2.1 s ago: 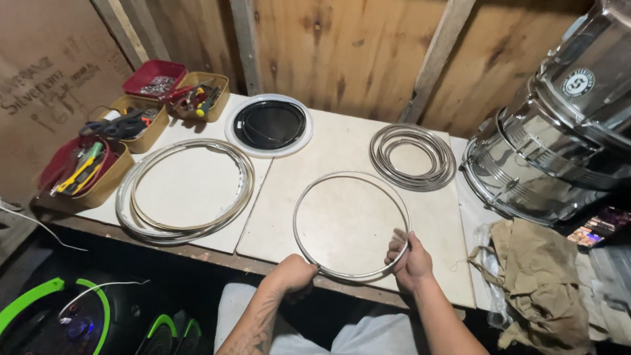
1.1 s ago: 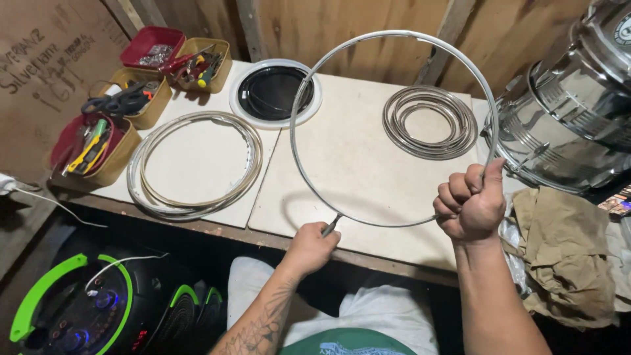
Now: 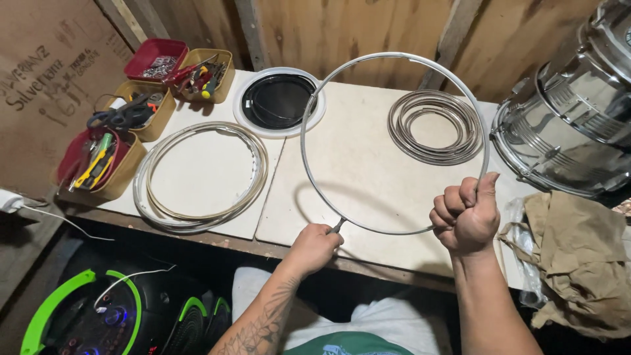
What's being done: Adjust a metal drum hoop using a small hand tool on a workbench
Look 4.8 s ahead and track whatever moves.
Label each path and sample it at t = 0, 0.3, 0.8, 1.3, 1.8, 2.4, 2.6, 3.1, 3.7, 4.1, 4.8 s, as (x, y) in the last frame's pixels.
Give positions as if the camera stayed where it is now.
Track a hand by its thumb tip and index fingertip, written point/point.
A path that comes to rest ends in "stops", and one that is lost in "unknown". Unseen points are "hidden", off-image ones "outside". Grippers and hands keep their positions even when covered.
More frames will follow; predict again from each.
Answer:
thin silver metal drum hoop: (394, 143) (389, 140) (387, 137) (397, 132) (395, 134) (405, 133) (408, 134) (406, 133) (404, 135) (412, 133) (409, 138)
left hand: (338, 243)/(340, 248) (336, 236)/(336, 241) (331, 233)/(331, 240) (337, 232)/(340, 239) (335, 234)/(336, 242) (336, 233)/(338, 241) (340, 233)/(343, 240) (344, 230)/(343, 237) (344, 235)/(345, 244) (327, 230)/(334, 230) (329, 231)/(327, 241)
right hand: (495, 173)/(473, 205) (486, 170)/(464, 201) (486, 166)/(461, 196) (495, 164)/(470, 192) (494, 167)/(469, 197) (503, 168)/(479, 193) (507, 171)/(480, 198) (503, 175)/(475, 203) (498, 168)/(471, 189) (523, 158)/(493, 190) (516, 162)/(486, 195)

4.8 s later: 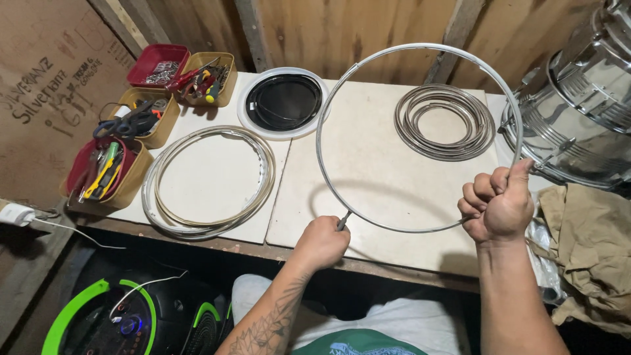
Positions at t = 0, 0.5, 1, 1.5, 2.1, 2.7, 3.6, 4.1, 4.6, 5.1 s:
small metal pliers: (342, 223) (346, 226) (346, 225) (348, 229) (350, 228) (350, 231) (353, 230) (356, 228) (357, 224) (356, 222)
left hand: (340, 233)/(339, 243) (344, 236)/(338, 244) (345, 235)/(342, 245) (346, 240)/(344, 247) (349, 238)/(345, 248) (349, 240)/(344, 249) (352, 243)/(353, 247) (359, 246)/(363, 251) (360, 236)/(360, 244) (362, 237)/(362, 242)
right hand: (533, 158)/(502, 192) (528, 155)/(501, 185) (527, 158)/(497, 190) (524, 152)/(498, 184) (520, 161)/(492, 193) (517, 157)/(491, 186) (518, 157)/(495, 186) (518, 163)/(491, 192) (519, 166)/(490, 197) (509, 170)/(482, 202)

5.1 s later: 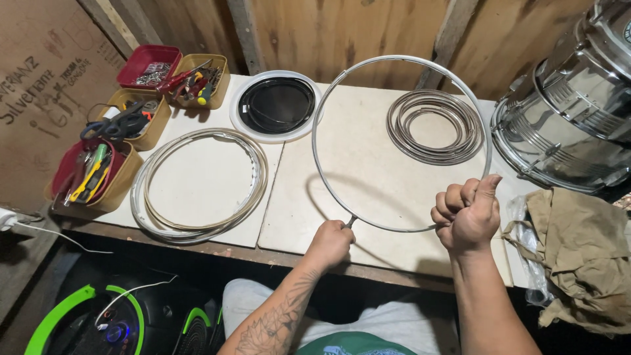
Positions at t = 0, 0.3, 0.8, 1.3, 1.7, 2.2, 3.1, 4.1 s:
thin silver metal drum hoop: (401, 144) (407, 143) (397, 145) (406, 147) (414, 153) (425, 155) (418, 146) (400, 148)
small metal pliers: (349, 225) (348, 227) (344, 229) (346, 232) (349, 238) (354, 242) (351, 238) (347, 238)
left hand: (355, 240)/(355, 245) (346, 236)/(348, 244) (349, 241)/(348, 249) (347, 241)/(343, 250) (349, 247)/(343, 256) (356, 253)/(355, 256) (349, 255)/(356, 256) (347, 252)/(348, 257)
right hand: (498, 174)/(472, 206) (504, 168)/(481, 196) (499, 170)/(472, 196) (516, 176)/(485, 203) (530, 188)/(495, 215) (544, 193)/(508, 221) (535, 184)/(501, 215) (503, 171)/(476, 203)

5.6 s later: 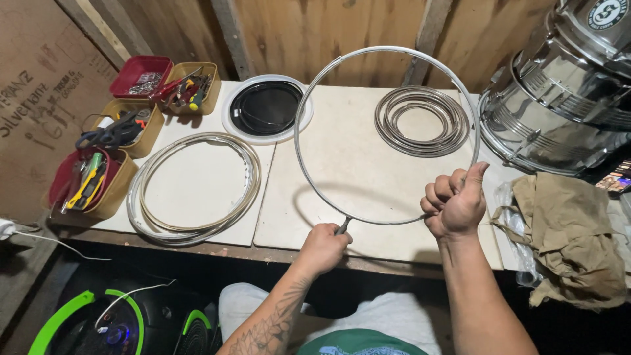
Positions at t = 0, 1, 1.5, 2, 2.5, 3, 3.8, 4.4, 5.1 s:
right hand: (487, 161)/(462, 192) (482, 163)/(457, 194) (481, 162)/(457, 188) (478, 167)/(453, 193) (481, 171)/(453, 199) (478, 170)/(452, 193) (496, 158)/(471, 188) (493, 163)/(469, 195) (486, 161)/(462, 191)

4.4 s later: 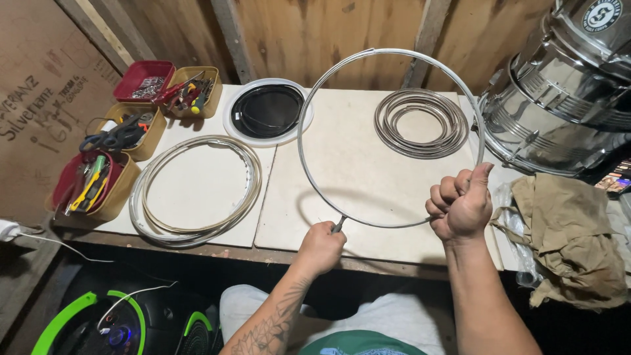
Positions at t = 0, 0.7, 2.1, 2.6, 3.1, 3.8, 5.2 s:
left hand: (337, 239)/(340, 244) (340, 242)/(343, 248) (346, 243)/(347, 248) (344, 244)/(345, 249) (352, 243)/(356, 246) (348, 244)/(352, 246) (335, 241)/(338, 246)

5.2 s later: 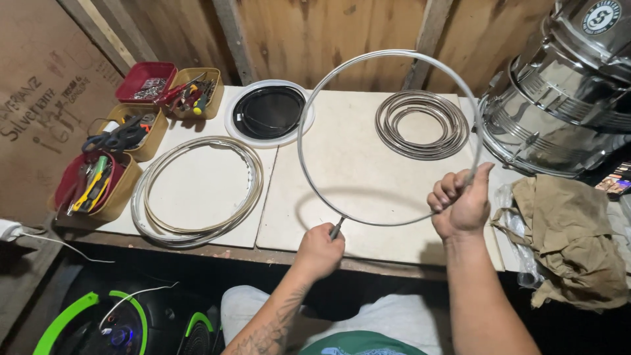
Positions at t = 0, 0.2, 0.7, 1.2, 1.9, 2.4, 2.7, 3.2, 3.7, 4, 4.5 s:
small metal pliers: (336, 230) (335, 227) (340, 225) (340, 230) (343, 229) (343, 230) (347, 229) stops
left hand: (337, 242)/(339, 246) (334, 241)/(342, 240) (341, 238)/(344, 244) (340, 242)/(344, 245) (344, 241)/(345, 248) (345, 244)/(346, 248) (352, 243)/(353, 250) (348, 243)/(348, 250) (355, 242)/(356, 247) stops
right hand: (494, 163)/(462, 185) (495, 164)/(467, 191) (492, 166)/(467, 197) (488, 162)/(465, 191) (484, 169)/(458, 199) (482, 162)/(458, 192) (481, 166)/(457, 195) (484, 163)/(462, 192) (482, 167)/(457, 195) (481, 169)/(455, 198) (482, 161)/(458, 189)

